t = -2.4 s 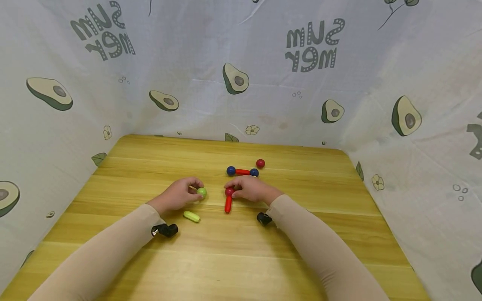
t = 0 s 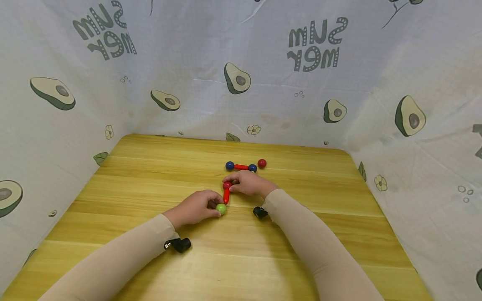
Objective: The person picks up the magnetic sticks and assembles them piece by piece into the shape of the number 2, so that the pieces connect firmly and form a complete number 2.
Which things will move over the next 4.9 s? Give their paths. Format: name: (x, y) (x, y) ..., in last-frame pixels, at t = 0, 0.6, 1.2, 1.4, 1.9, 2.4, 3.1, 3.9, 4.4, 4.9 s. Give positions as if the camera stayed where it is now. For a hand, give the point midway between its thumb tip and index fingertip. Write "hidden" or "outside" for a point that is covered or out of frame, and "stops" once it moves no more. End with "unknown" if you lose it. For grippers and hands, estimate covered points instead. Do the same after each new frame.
left hand: (231, 212) (232, 211) (233, 212) (233, 212) (234, 212) (234, 212) (233, 210) (226, 204) (201, 214) (203, 215)
right hand: (234, 187) (234, 187) (234, 187) (234, 187) (239, 178) (255, 185) stops

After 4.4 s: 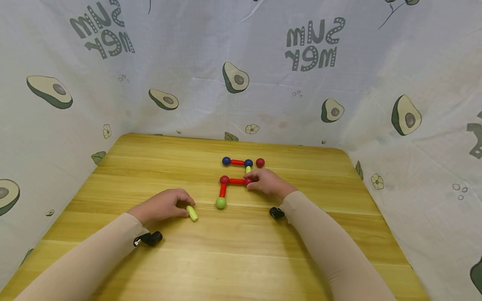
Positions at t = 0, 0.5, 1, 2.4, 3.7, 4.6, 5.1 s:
yellow-green magnetic stick: (192, 213) (195, 212) (205, 204) (235, 204) stops
red magnetic ball: (260, 162) (260, 162) (260, 162) (260, 162) (262, 165) (267, 182) (261, 195)
left hand: (200, 213) (202, 214) (211, 207) (241, 207) stops
right hand: (253, 183) (253, 184) (253, 183) (253, 183) (268, 165) (274, 185) (267, 200)

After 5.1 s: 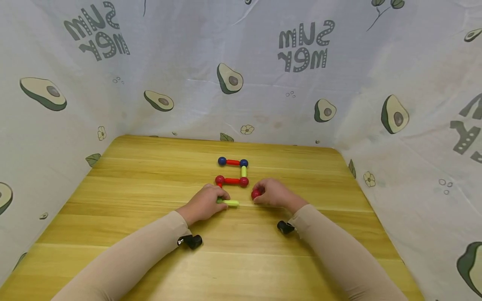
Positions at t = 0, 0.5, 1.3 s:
red magnetic ball: (256, 194) (247, 200) (244, 200)
right hand: (262, 199) (252, 204) (250, 205)

